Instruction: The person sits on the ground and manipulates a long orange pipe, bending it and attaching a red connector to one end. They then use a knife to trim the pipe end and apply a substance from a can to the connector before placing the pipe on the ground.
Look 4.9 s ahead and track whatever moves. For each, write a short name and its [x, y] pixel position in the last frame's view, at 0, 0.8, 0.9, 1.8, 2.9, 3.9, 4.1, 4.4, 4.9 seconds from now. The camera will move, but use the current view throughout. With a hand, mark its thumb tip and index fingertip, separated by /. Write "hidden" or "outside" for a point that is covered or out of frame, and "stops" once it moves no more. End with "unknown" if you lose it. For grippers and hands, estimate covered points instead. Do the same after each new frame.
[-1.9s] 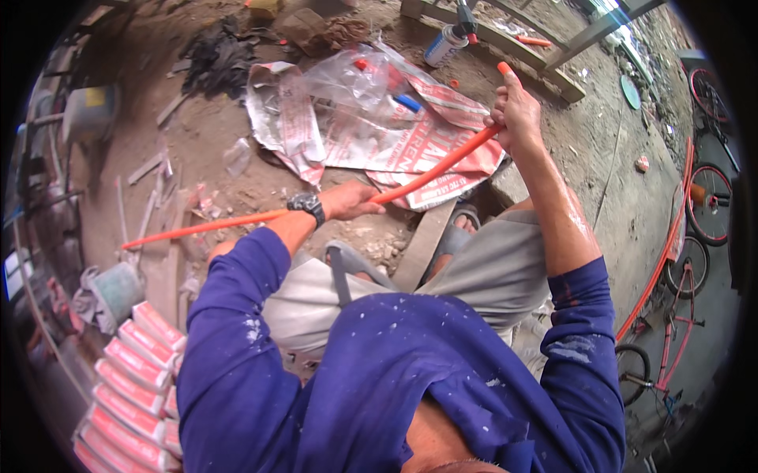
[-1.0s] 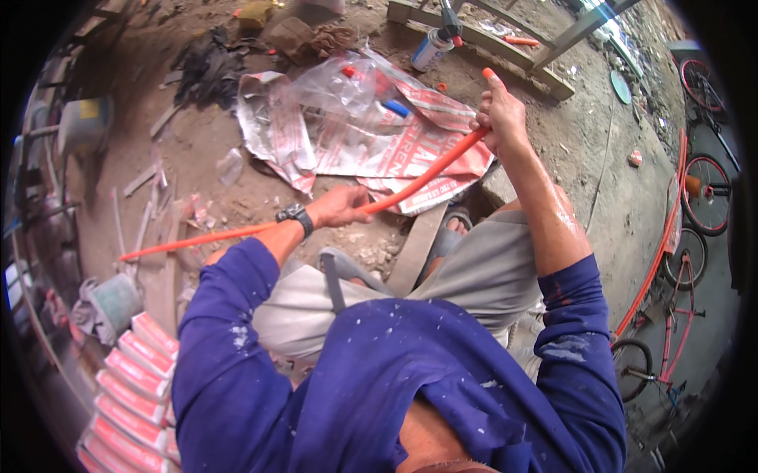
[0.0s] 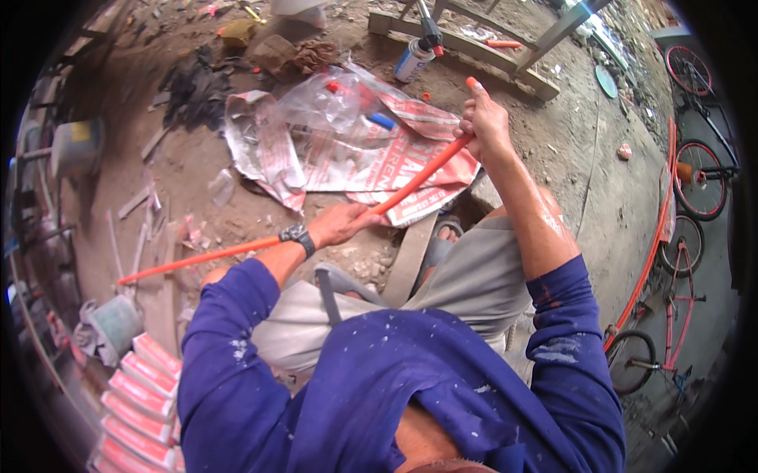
long orange pipe: [373, 213] [373, 214] [374, 214] [352, 225] [345, 225] [358, 216] [352, 221] [355, 219] [357, 216]
left hand: [379, 218]/[366, 218] [386, 215]/[372, 220] [385, 215]/[370, 220] [370, 235]/[360, 224] [343, 225]/[328, 237] [367, 225]/[364, 214] [388, 218]/[382, 214] [384, 216]/[379, 212] [386, 216]/[378, 209]

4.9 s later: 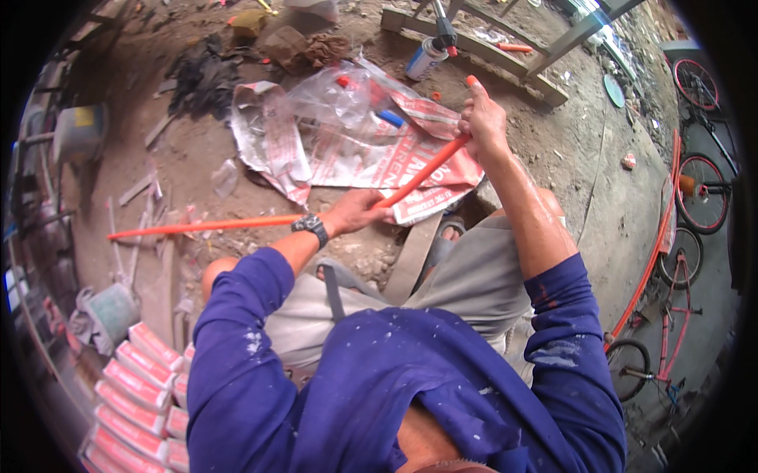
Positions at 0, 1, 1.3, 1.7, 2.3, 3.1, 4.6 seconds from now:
long orange pipe: [361, 212] [348, 216] [344, 217] [331, 219] [368, 214] [373, 225] [309, 170]
left hand: [390, 212]/[382, 205] [408, 198]/[392, 199] [409, 202]/[391, 200] [402, 212]/[395, 199] [369, 211]/[360, 216] [374, 223]/[365, 227] [297, 179]/[289, 163]
right hand: [477, 82]/[469, 101] [475, 84]/[467, 102] [477, 84]/[469, 104] [483, 84]/[473, 104] [484, 81]/[473, 99] [484, 88]/[474, 99] [504, 35]/[489, 52]

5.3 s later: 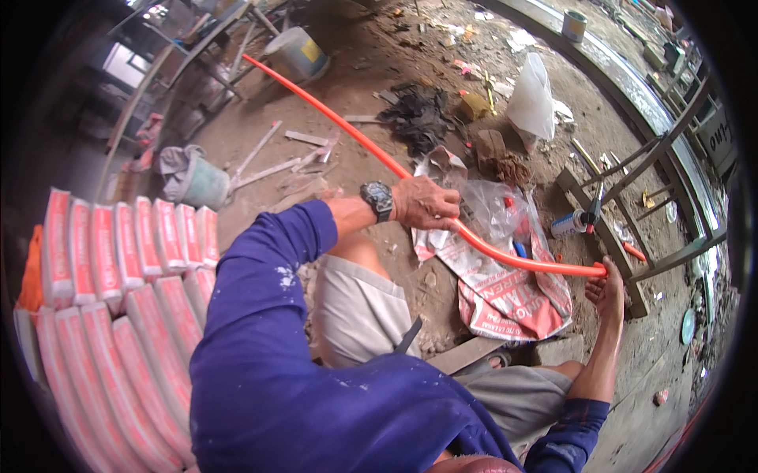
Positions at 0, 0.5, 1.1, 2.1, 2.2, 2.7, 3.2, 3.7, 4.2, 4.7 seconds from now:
long orange pipe: [456, 227] [435, 220] [420, 220] [423, 235] [423, 236] [432, 246] [437, 231] [414, 209] [397, 218] [390, 222]
left hand: [454, 229]/[444, 215] [430, 232]/[428, 211] [409, 219]/[417, 206] [399, 217]/[405, 207] [400, 220]/[406, 210] [436, 258]/[424, 241] [440, 245]/[425, 226] [374, 153]/[367, 157] [381, 174]/[383, 182] [374, 175]/[375, 185]
right hand: [608, 257]/[597, 264] [586, 274]/[584, 287] [577, 280]/[575, 290] [563, 289]/[561, 298] [563, 289]/[561, 297] [560, 283]/[560, 294] [565, 284]/[559, 282] [548, 278]/[552, 292] [542, 261]/[554, 274] [535, 256]/[547, 270]

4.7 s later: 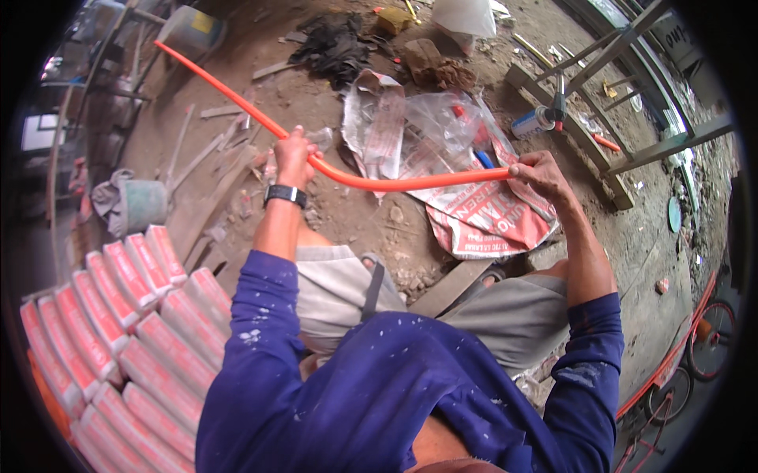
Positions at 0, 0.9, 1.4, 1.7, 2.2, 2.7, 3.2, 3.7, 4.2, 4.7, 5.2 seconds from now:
long orange pipe: [332, 173] [334, 168] [332, 159] [365, 161] [389, 160] [380, 155] [363, 140] [359, 133] [349, 133] [339, 132] [334, 138]
left hand: [299, 126]/[304, 135] [288, 125]/[292, 132] [279, 107]/[290, 118] [297, 95]/[312, 113] [321, 85]/[337, 97] [321, 87]/[335, 102] [281, 77]/[289, 94] [301, 67]/[303, 85] [302, 75]/[303, 87] [308, 84]/[307, 92] [300, 88]/[304, 96]
right hand: [508, 168]/[524, 180] [502, 203]/[506, 192] [484, 206]/[493, 192] [419, 201]/[442, 187] [405, 181]/[422, 178] [417, 177]/[423, 174] [509, 178]/[523, 178] [559, 138]/[549, 167] [551, 148]/[551, 172] [529, 162]/[546, 178] [504, 180]/[526, 186]

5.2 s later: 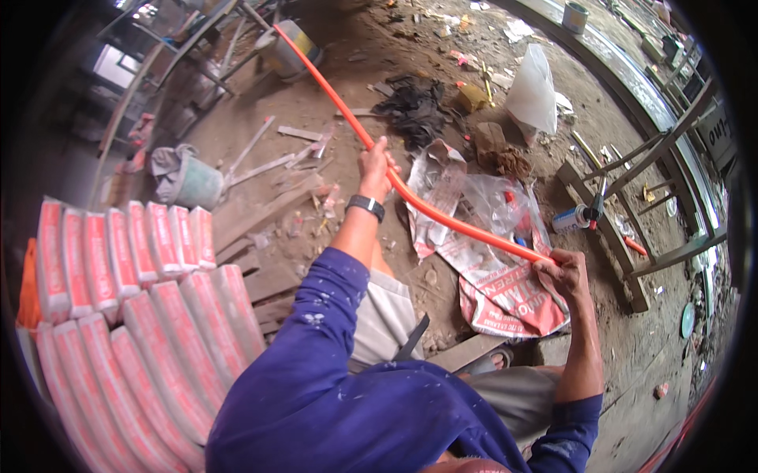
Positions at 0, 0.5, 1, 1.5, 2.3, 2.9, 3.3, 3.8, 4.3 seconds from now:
long orange pipe: [403, 192] [427, 202] [412, 200] [397, 197] [417, 201] [422, 194] [396, 197] [389, 196] [382, 196]
left hand: [384, 138]/[385, 146] [384, 162]/[403, 175] [368, 157]/[386, 170] [347, 151]/[368, 161] [488, 276]/[495, 251] [477, 276]/[469, 265] [476, 279]/[461, 269] [468, 281]/[466, 265] [472, 278]/[464, 263]
right hand: [535, 263]/[552, 272] [526, 257]/[542, 265] [517, 268]/[521, 263] [511, 271]/[516, 264] [500, 272]/[507, 268] [522, 248]/[516, 257] [497, 254]/[497, 271] [497, 255]/[495, 265] [490, 255]/[491, 265]

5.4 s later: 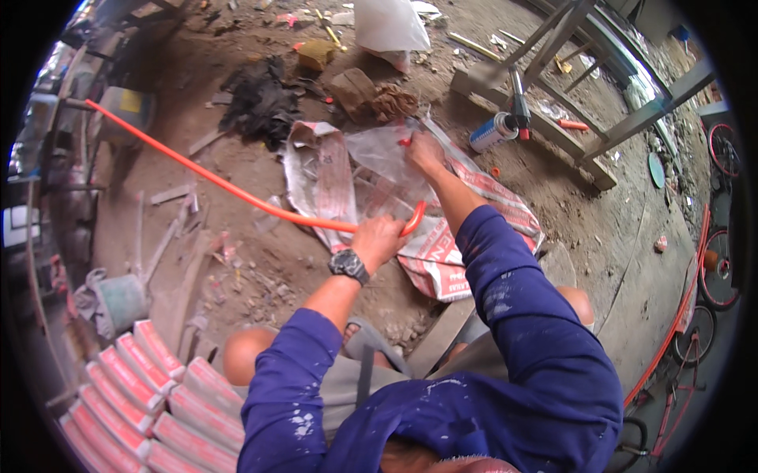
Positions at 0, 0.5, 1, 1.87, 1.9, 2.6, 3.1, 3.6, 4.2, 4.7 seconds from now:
long orange pipe: [272, 210] [291, 204] [294, 197] [302, 200] [302, 200] [302, 200] [302, 200] [297, 199] [300, 235] [285, 262]
small red connector: [405, 142] [425, 141] [459, 129] [441, 135] [442, 136] [449, 149] [484, 178] [487, 177] [481, 184] [453, 194]
short orange pipe piece: hidden [423, 152] [438, 144] [441, 149] [442, 149] [433, 159] [409, 152] [402, 159] stops
left hand: [404, 238]/[397, 231] [403, 233]/[396, 225] [409, 226]/[400, 210] [441, 150]/[436, 130] [441, 150]/[436, 131] [425, 164]/[420, 147] [403, 152]/[405, 137] [409, 216]/[404, 200] [436, 245]/[426, 214] [440, 265]/[427, 237]
right hand: [409, 147]/[414, 141] [425, 151]/[425, 140] [450, 136]/[453, 123] [444, 126]/[442, 133] [445, 126]/[443, 134] [452, 147]/[446, 148] [491, 174]/[485, 172] [491, 187]/[482, 174] [489, 184]/[474, 177] [466, 192]/[444, 187]

